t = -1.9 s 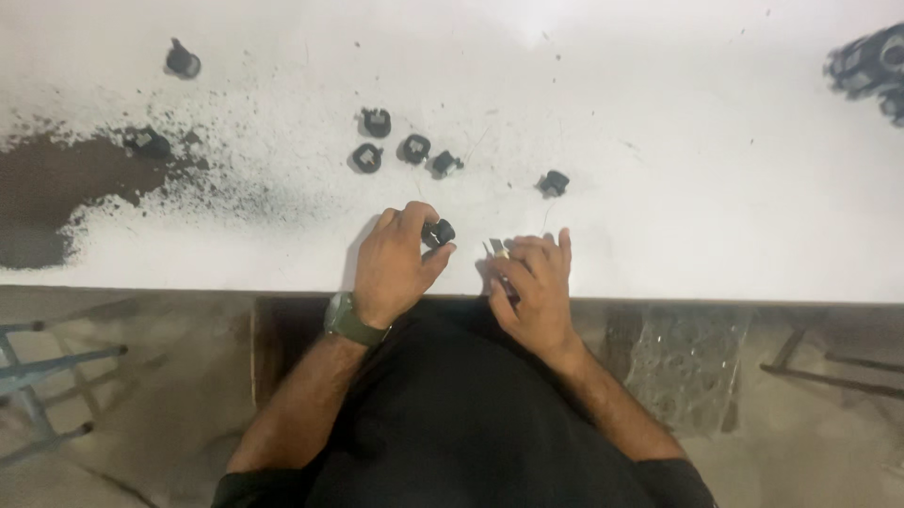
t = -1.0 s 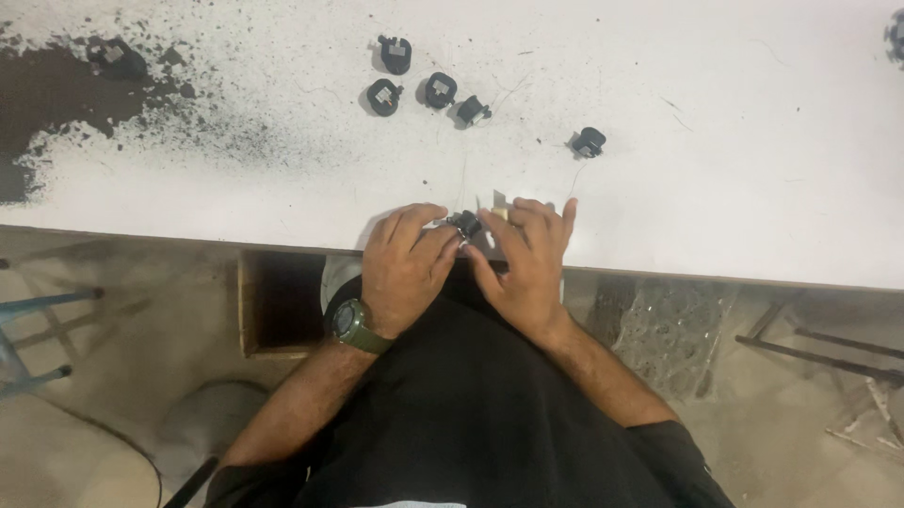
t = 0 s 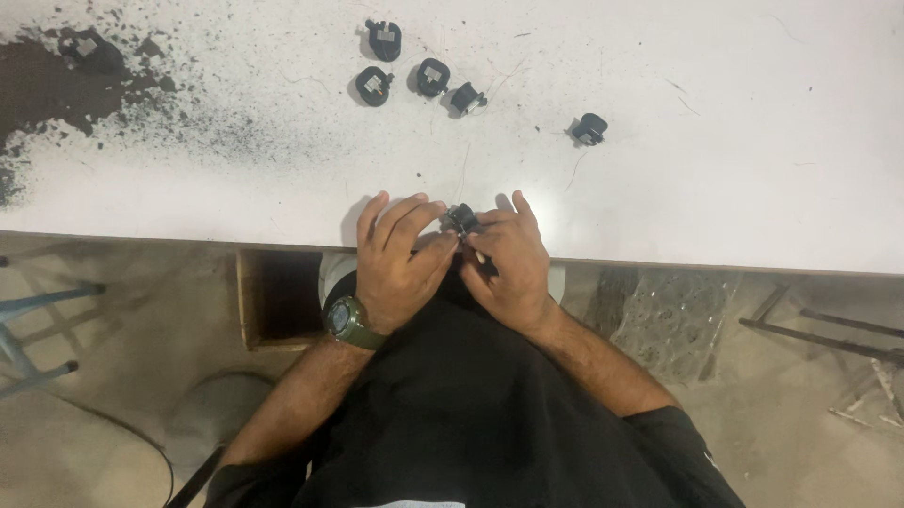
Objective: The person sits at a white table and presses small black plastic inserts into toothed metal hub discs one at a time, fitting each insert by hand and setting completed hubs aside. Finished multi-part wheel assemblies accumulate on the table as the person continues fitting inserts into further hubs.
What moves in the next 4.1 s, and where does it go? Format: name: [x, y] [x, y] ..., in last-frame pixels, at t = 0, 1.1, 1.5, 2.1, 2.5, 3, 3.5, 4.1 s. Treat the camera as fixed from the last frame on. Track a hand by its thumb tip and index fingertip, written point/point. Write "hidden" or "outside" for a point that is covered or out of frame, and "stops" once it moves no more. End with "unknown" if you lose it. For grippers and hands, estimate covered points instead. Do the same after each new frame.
black plastic bobbin insert: [460, 219] [447, 221] [457, 217] [474, 238] [479, 239] [488, 239] [496, 238] [498, 244]
small metal thread snips: [482, 258] [475, 254] [480, 194] [480, 218] [474, 224] [473, 216] [477, 216] [483, 212]
left hand: [450, 240]/[449, 235] [437, 236]/[437, 228] [434, 206]/[431, 201] [451, 218]/[443, 222] [456, 213]/[452, 212] [445, 242]/[448, 219] [439, 249]/[440, 242] [441, 244]/[437, 235]
right hand: [468, 251]/[474, 242] [469, 248]/[468, 246] [448, 242]/[469, 202] [454, 254]/[464, 220] [450, 260]/[458, 229] [451, 255]/[462, 224] [452, 255]/[465, 225] [462, 256]/[469, 222]

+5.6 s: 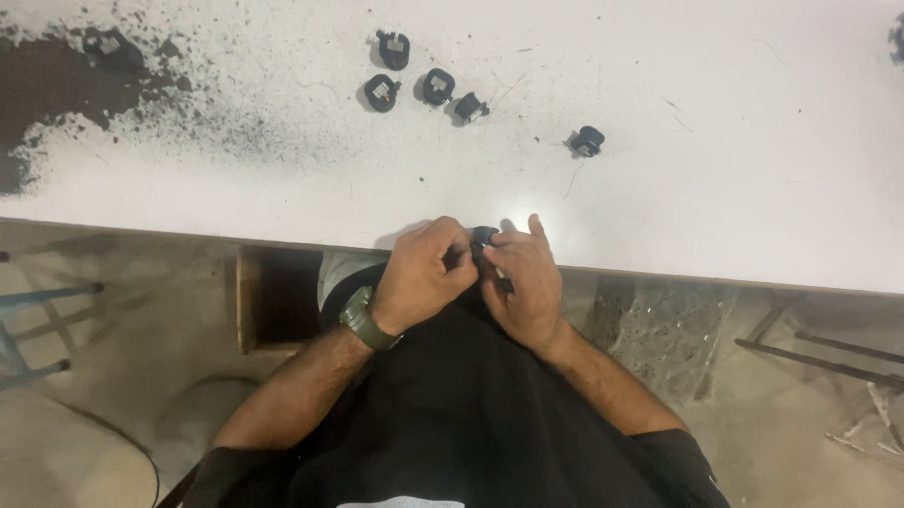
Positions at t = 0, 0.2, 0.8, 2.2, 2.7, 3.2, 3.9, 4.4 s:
black plastic bobbin insert: [483, 237] [583, 145] stops
black plastic bobbin insert: [470, 107] [470, 107] [461, 218] [461, 229] [465, 230] [460, 232] stops
small metal thread snips: [499, 272] [571, 206] [501, 197] [482, 265] [478, 269] [480, 279] [479, 271] [499, 221]
left hand: [468, 250]/[457, 245] [472, 167]/[456, 131] [446, 232]/[447, 205] [443, 245]/[444, 237] [451, 243]/[450, 240] [443, 246]/[445, 240] [442, 245]/[446, 241] [425, 228]/[423, 213]
right hand: [491, 254]/[493, 244] [557, 212]/[564, 200] [479, 244]/[488, 208] [471, 257]/[475, 246] [466, 259]/[471, 250] [468, 265]/[471, 260] [469, 255]/[467, 253] [489, 246]/[487, 230]

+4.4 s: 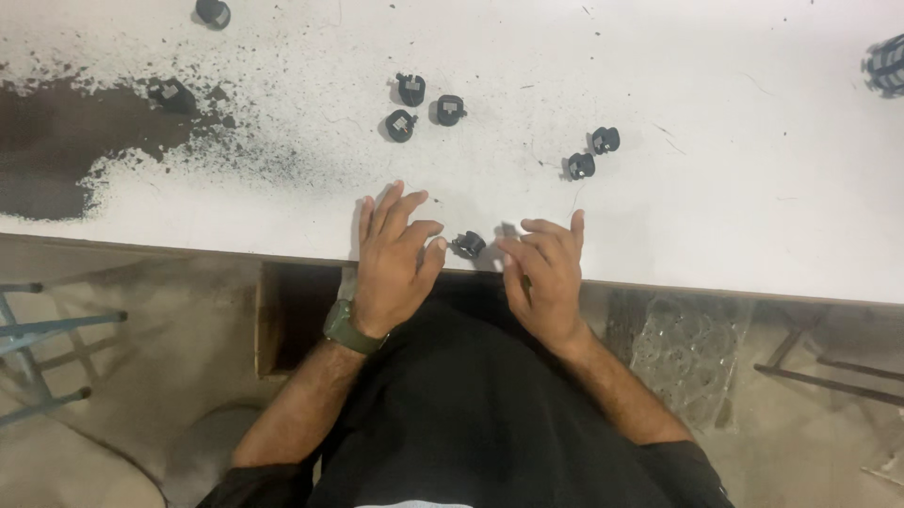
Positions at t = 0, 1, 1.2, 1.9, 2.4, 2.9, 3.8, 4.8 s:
black plastic bobbin insert: [468, 246] [470, 254] [475, 252] [484, 254] [559, 175] stops
black plastic bobbin insert: [400, 126] [400, 126] [400, 126] [400, 126] [400, 126] [480, 228] [486, 248] [485, 249]
small metal thread snips: [508, 237] [489, 235] [498, 233] [500, 285] [564, 224] [513, 222] [516, 238] [500, 285]
left hand: [440, 244]/[438, 231] [460, 259]/[461, 249] [456, 257]/[457, 248] [467, 263]/[461, 259] [437, 195]/[417, 170] [487, 238]/[464, 213] [469, 267]/[470, 255] [474, 263]/[473, 257]
right hand: [500, 261]/[497, 245] [475, 276]/[484, 247] [481, 273]/[490, 244] [488, 279]/[493, 268] [555, 234]/[561, 221] [487, 268]/[499, 235] [494, 272]/[503, 244] [488, 279]/[492, 264]

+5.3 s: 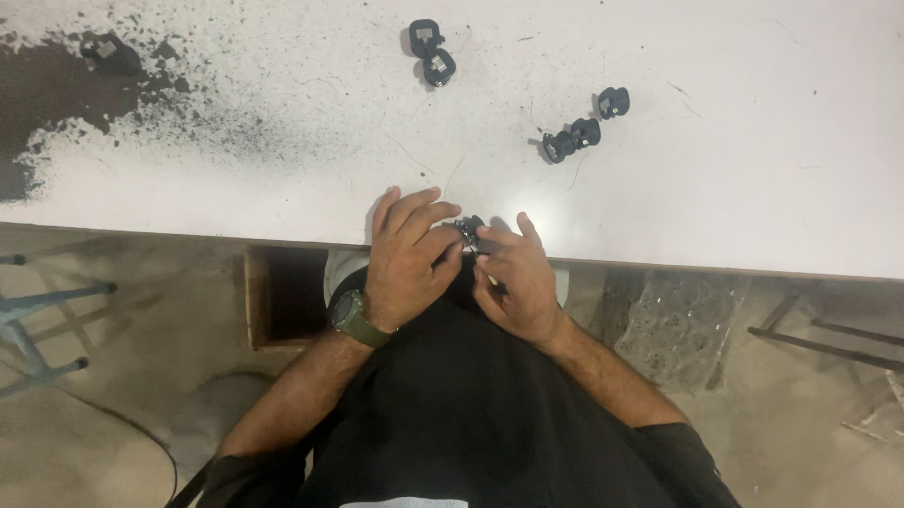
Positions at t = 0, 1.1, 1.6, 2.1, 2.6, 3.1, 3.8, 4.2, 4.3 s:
black plastic bobbin insert: [470, 233] [467, 233] [466, 239] [466, 241] [477, 242] [480, 242] [550, 161] stops
black plastic bobbin insert: [438, 66] [438, 66] [438, 66] [438, 66] [438, 66] [438, 66] [438, 62] [474, 208] [474, 216]
small metal thread snips: [493, 281] [490, 212] [488, 218] [488, 218] [509, 237] [500, 275] [534, 213] [523, 203] [516, 198]
left hand: [455, 246]/[456, 241] [442, 232]/[451, 217] [443, 250]/[445, 242] [449, 242]/[445, 237] [459, 250]/[446, 249] [463, 255]/[452, 255] [455, 83]/[423, 63] [466, 222]/[475, 198] [462, 231]/[472, 208]
right hand: [480, 263]/[484, 262] [471, 253]/[480, 222] [468, 260]/[481, 227] [471, 263]/[481, 230] [495, 260]/[497, 243] [491, 267]/[488, 255] [540, 221]/[542, 207] [503, 238]/[509, 208] [490, 243]/[500, 206]

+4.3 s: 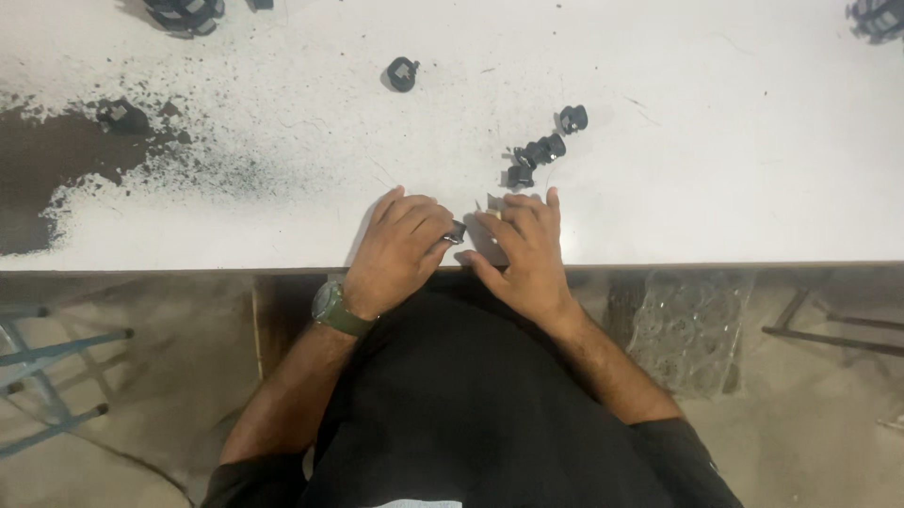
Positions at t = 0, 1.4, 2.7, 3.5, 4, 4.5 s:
small metal thread snips: [492, 212] [480, 275] [479, 275] [479, 279] [476, 281] [477, 226]
left hand: [445, 247]/[451, 225] [446, 265]/[445, 257] [446, 260]/[446, 255] [442, 256]/[441, 258] [441, 260]/[439, 262] [443, 259]/[442, 241]
right hand: [472, 256]/[477, 221] [469, 270]/[471, 260] [466, 269]/[473, 259] [468, 271]/[472, 265] [467, 266]/[466, 268] [464, 261]/[467, 231]

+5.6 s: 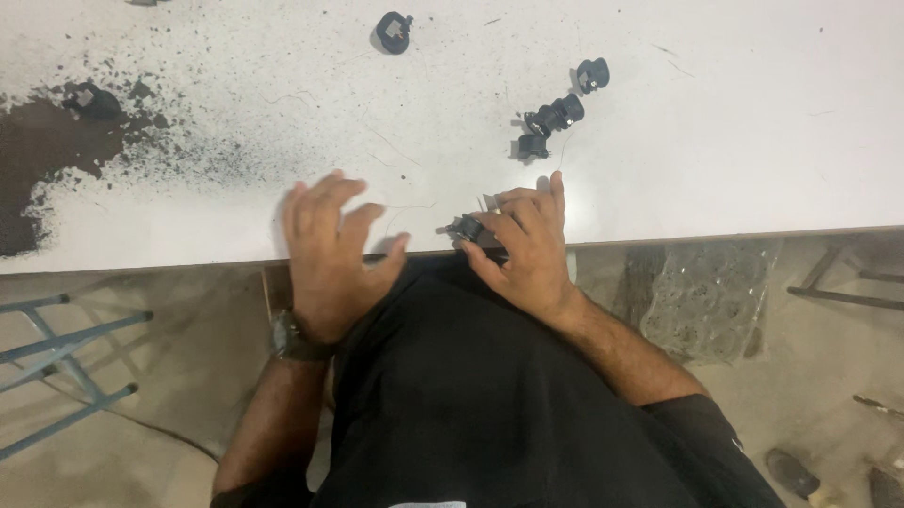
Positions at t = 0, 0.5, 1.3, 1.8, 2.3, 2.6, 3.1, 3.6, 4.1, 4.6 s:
black plastic bobbin insert: [466, 229] [468, 230] [468, 234] [468, 232] [492, 195] [534, 161] stops
black plastic bobbin insert: [393, 32] [393, 32] [393, 32] [393, 32] [393, 32] [400, 40] [450, 215] stops
small metal thread snips: [489, 210] [488, 212] [500, 213] [490, 269] [512, 233] [499, 211] [490, 195] [481, 196] [478, 252] [480, 254]
left hand: [402, 234]/[383, 218] [446, 242]/[447, 236] [445, 241]/[442, 230] [449, 248]/[447, 236] [441, 202]/[435, 183] [380, 40]/[418, 0] [461, 235]/[444, 195] [446, 230]/[442, 220] [438, 237]/[435, 231] [447, 236]/[444, 235]
right hand: [468, 246]/[478, 219] [469, 249]/[475, 219] [479, 253]/[488, 224] [477, 262]/[479, 251] [502, 224]/[499, 211] [511, 229]/[500, 218] [463, 250]/[474, 200] [460, 235]/[470, 204] [470, 249]/[475, 234] [469, 248]/[467, 237]

